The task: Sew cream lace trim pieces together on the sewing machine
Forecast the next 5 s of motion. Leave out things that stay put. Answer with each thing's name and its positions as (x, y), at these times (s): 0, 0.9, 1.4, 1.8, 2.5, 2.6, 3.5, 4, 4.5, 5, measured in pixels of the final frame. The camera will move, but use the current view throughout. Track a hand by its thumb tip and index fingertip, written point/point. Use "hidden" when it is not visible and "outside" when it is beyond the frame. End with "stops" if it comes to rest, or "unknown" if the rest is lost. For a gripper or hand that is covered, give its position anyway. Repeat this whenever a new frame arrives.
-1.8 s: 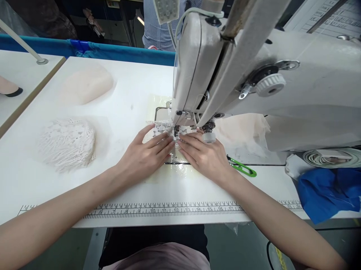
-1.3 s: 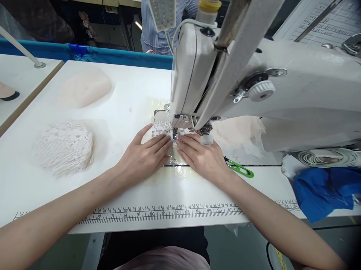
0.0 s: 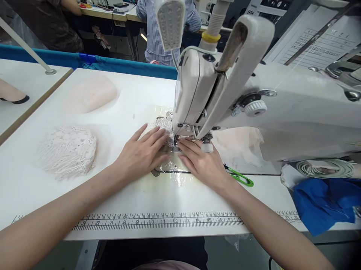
cream lace piece: (170, 131) (178, 159) (179, 159) (179, 160) (178, 159) (178, 160) (178, 152) (176, 147) (175, 143) (172, 137)
left hand: (170, 155)/(170, 137) (172, 159)/(180, 149) (175, 166)/(178, 150) (176, 166)/(177, 150) (175, 163)/(177, 148) (174, 171)/(178, 156) (167, 165)/(175, 158) (169, 162)/(177, 154) (171, 163)/(178, 154) (171, 162)/(177, 151)
right hand: (182, 154)/(179, 144) (191, 158)/(180, 154) (186, 157)/(182, 153) (185, 157)/(181, 151) (185, 156)/(181, 151) (186, 157)/(181, 153) (184, 164)/(177, 164) (183, 159)/(177, 157) (184, 159)/(175, 157) (181, 159)/(174, 154)

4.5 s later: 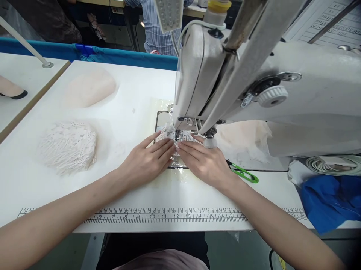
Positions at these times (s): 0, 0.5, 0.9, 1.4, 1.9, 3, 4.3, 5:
cream lace piece: (175, 138) (172, 132) (170, 130) (171, 126) (168, 122) (166, 171) (166, 164) (171, 167)
left hand: (171, 159)/(179, 150) (172, 158)/(178, 146) (173, 160)/(176, 145) (174, 154)/(176, 138) (171, 148)/(171, 130) (177, 157)/(168, 156) (162, 157)/(159, 168) (165, 164)/(161, 177)
right hand: (185, 154)/(176, 152) (182, 155)/(175, 150) (181, 154)/(176, 149) (179, 152)/(178, 143) (186, 148)/(185, 143) (173, 165)/(177, 155) (179, 158)/(178, 156) (181, 161)/(175, 163)

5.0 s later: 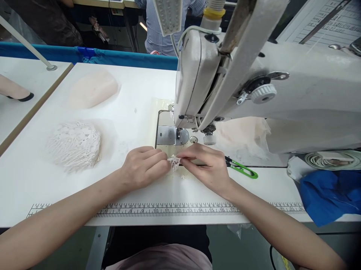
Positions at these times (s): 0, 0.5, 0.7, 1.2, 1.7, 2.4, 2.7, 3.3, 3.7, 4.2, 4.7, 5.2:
cream lace piece: (174, 163) (171, 172) (171, 171) (168, 167) (170, 153) (176, 151) (178, 150) (177, 148) (170, 141) (177, 140) (174, 141) (169, 139)
left hand: (167, 160)/(164, 173) (164, 160)/(184, 162) (168, 161)/(177, 165) (172, 157)/(172, 141) (178, 161)/(183, 151) (175, 152)/(181, 143) (175, 152)/(182, 144) (175, 151)/(182, 143) (175, 166)/(170, 155) (173, 136)/(177, 138) (176, 143)/(170, 149) (171, 153)/(180, 147)
right hand: (183, 157)/(177, 159) (186, 169)/(184, 172) (184, 172)/(184, 175) (181, 149)/(179, 153) (188, 145)/(181, 143) (188, 148)/(183, 141) (188, 147)/(183, 140) (186, 147)/(183, 138) (189, 146)/(180, 146) (186, 141)/(182, 140) (184, 141)/(184, 144) (188, 148)/(183, 151)

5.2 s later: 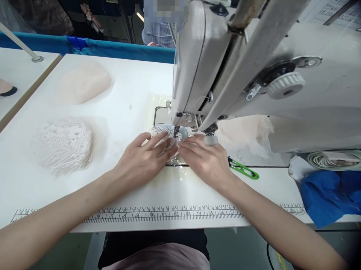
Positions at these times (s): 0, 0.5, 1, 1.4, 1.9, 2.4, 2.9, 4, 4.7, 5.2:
cream lace piece: (166, 138) (166, 135) (164, 134) (163, 132) (162, 127) (162, 124) (163, 123) (176, 144) (182, 146) (181, 144)
left hand: (168, 154)/(178, 147) (169, 149)/(177, 144) (172, 158)/(177, 150) (172, 157)/(177, 148) (171, 153)/(177, 144) (172, 150)/(177, 141) (165, 144)/(172, 135) (163, 144)/(174, 142) (166, 148)/(177, 145) (165, 151)/(179, 146)
right hand: (186, 148)/(181, 151) (187, 145)/(182, 147) (181, 152)/(179, 148) (181, 151)/(178, 146) (181, 148)/(178, 142) (181, 147)/(177, 139) (183, 148)/(177, 148) (181, 151)/(180, 147) (185, 145)/(181, 137) (185, 143)/(181, 134)

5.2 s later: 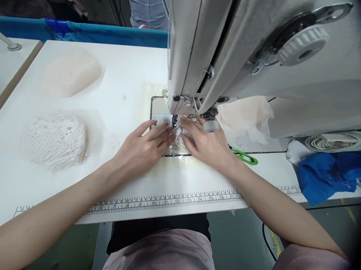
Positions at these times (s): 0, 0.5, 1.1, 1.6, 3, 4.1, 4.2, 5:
cream lace piece: (180, 133) (181, 129) (186, 126) (184, 125) (185, 121) (182, 124) (182, 123) (120, 125)
left hand: (164, 142)/(178, 136) (164, 140)/(176, 135) (165, 144)/(175, 142) (165, 141)/(175, 138) (160, 133)/(172, 128) (156, 129)/(166, 122) (157, 129)/(165, 121) (121, 86)/(127, 101)
right hand: (185, 133)/(179, 124) (186, 138)/(177, 130) (184, 147)/(179, 144) (184, 144)/(178, 141) (181, 140)/(177, 132) (187, 133)/(182, 120) (189, 132)/(183, 121) (170, 178)/(154, 164)

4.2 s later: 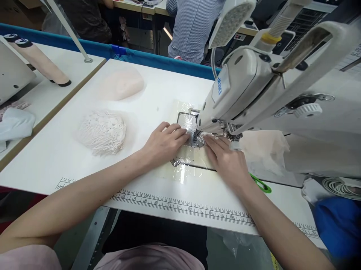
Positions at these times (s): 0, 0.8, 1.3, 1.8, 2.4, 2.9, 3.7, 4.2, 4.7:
cream lace piece: (202, 139) (155, 130) (151, 127) (151, 111) (148, 108) stops
cream lace piece: (104, 131) (104, 131) (104, 131) (104, 131) (90, 129) (54, 112) (185, 173) (192, 176) (186, 178)
left hand: (182, 139)/(189, 134) (170, 103)/(168, 114) (151, 123)/(152, 119) (160, 110)/(157, 97) (113, 136)/(109, 124) (30, 86)/(37, 101) (169, 165)/(157, 160) (192, 160)/(190, 158) (192, 150)/(192, 149)
right hand: (208, 147)/(203, 137) (194, 181)/(179, 167) (198, 172)/(186, 163) (193, 176)/(183, 167) (191, 178)/(181, 172) (192, 180)/(181, 173) (204, 159)/(196, 154) (196, 173)/(197, 174) (191, 162)/(194, 161)

